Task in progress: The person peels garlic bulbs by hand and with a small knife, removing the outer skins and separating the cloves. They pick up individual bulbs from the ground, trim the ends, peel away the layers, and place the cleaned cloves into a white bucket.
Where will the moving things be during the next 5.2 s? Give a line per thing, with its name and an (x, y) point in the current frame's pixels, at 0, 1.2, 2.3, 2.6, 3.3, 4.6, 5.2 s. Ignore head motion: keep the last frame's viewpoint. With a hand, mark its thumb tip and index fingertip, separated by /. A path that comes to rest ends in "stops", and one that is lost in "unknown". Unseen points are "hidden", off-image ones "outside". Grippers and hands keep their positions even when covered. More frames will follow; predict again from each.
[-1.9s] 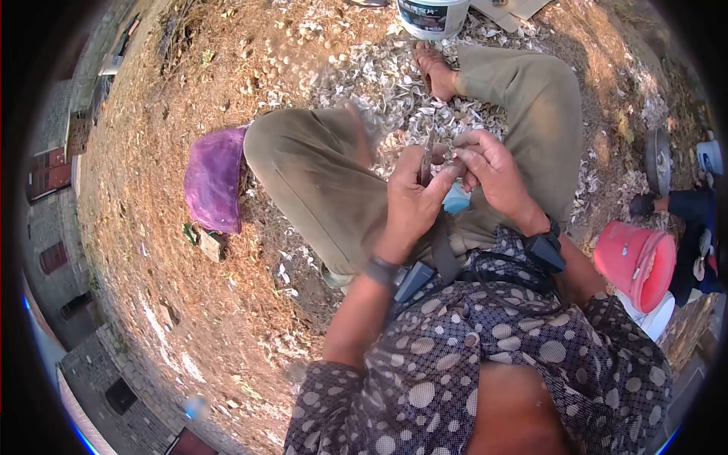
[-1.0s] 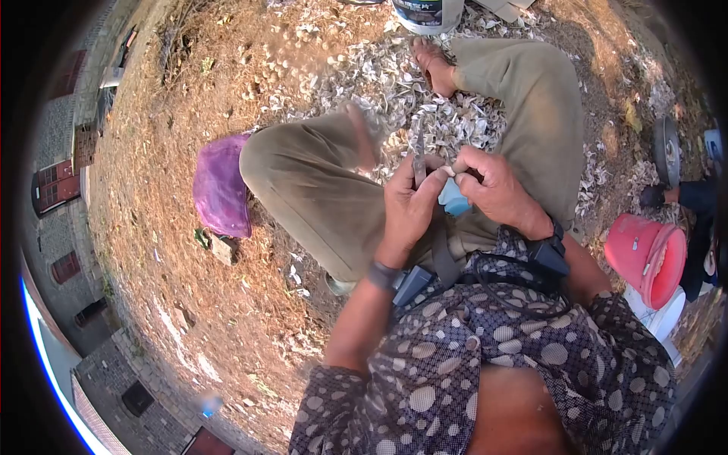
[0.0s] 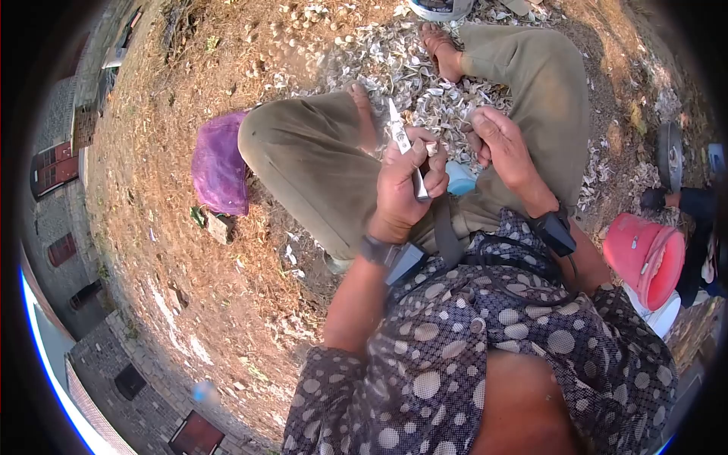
small knife: (403, 140) (406, 137) (430, 148) (407, 142) (137, 229) hidden hidden
small pale garlic clove: (431, 148) (438, 139) (446, 150) (474, 118) (561, 21) hidden hidden
left hand: (419, 144)/(428, 139) (428, 138)/(431, 135) (443, 157)/(438, 146) (433, 154)/(422, 141) (141, 221)/(146, 203) (320, 54)/(317, 50) (334, 72)/(332, 70)
right hand: (472, 123)/(467, 127) (461, 141)/(464, 139) (451, 140)/(459, 140) (465, 118)/(466, 135) (567, 20)/(560, 12) (441, 16)/(447, 16) outside

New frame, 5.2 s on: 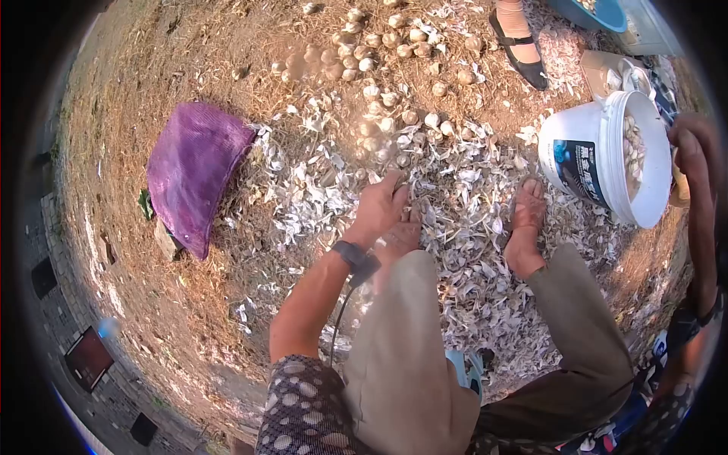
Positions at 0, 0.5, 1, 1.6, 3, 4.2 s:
left hand: (405, 194)/(403, 182) (349, 150)/(349, 146) (387, 158)/(385, 145) (438, 161)/(426, 143) (436, 125)/(437, 111) (518, 195)/(516, 197)
right hand: (681, 133)/(675, 121) (557, 215)/(557, 218) (563, 209)/(559, 223) (547, 235)/(549, 244) (557, 236)/(555, 240) (548, 216)/(536, 207)

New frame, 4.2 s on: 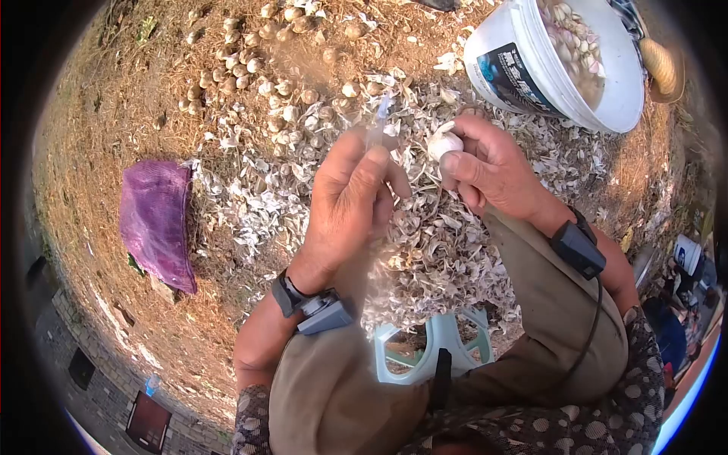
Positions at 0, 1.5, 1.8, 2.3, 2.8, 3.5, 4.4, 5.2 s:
small knife: (381, 121) (384, 132) (355, 131) (424, 172) (427, 172) (400, 152) (409, 165) (400, 158)
white and purple garlic bulb: (445, 146) (428, 197) (439, 162) (465, 144) (462, 148) (435, 161) (436, 186) (434, 165)
left hand: (381, 149)/(395, 148) (387, 147)/(396, 159) (349, 150)/(368, 152) (405, 188)/(410, 191) (418, 187)/(420, 190) (417, 177)/(403, 172) (418, 184)/(412, 182) (413, 179)/(413, 171)
right hand: (444, 157)/(437, 148) (429, 211)/(437, 201) (442, 179)/(424, 156) (461, 146)/(452, 152) (455, 167)/(456, 155) (430, 186)/(435, 157) (446, 172)/(451, 170) (435, 186)/(429, 146)

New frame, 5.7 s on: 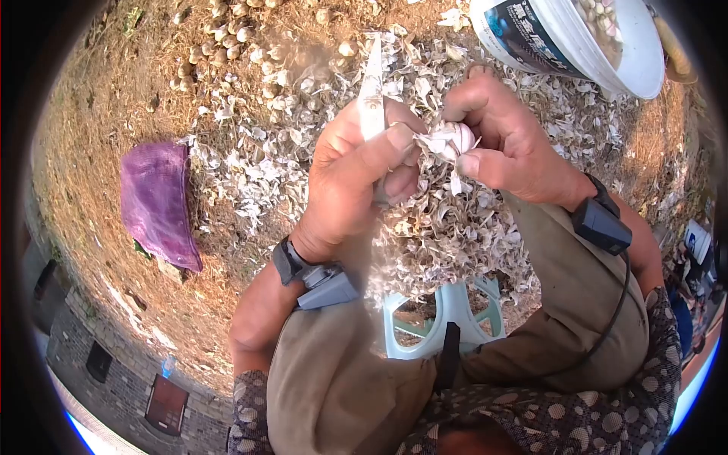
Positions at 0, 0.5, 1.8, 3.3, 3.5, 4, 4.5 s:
small knife: (372, 105) (351, 98) (399, 99) (393, 107) (385, 102) (403, 99) (409, 81)
white and purple garlic bulb: (454, 140) (444, 120) (451, 120) (429, 138) (422, 125) (444, 121) (443, 124)
left hand: (402, 129)/(412, 136) (382, 106)/(382, 86) (459, 147)/(443, 96) (439, 150)/(431, 95) (429, 132)/(418, 94) (432, 105)/(425, 81) (432, 108)/(435, 106)
right hand: (463, 159)/(447, 122) (453, 142)/(445, 108) (479, 126)/(460, 93) unknown

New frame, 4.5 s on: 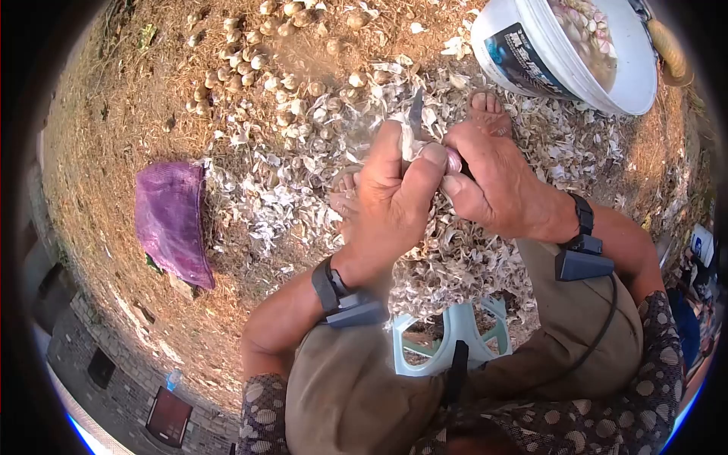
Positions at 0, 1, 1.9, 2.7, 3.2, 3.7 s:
small knife: (414, 123) (412, 130) (377, 122) (398, 132) (407, 139) (413, 134)
white and purple garlic bulb: (445, 160) (444, 181) (424, 155) (433, 142) (439, 167) (441, 157)
pink garlic clove: hidden (461, 163) (641, 40) hidden hidden hidden
left hand: (434, 147)/(437, 145) (426, 166)/(435, 162) (398, 144)/(405, 138) (426, 145)/(425, 137) (419, 156)/(430, 155) (433, 149)/(438, 153)
right hand: (444, 182)/(459, 157) (463, 173)/(444, 155) (646, 50)/(648, 30) (455, 168)/(462, 159) (462, 127)/(462, 138) (442, 178)/(441, 140)

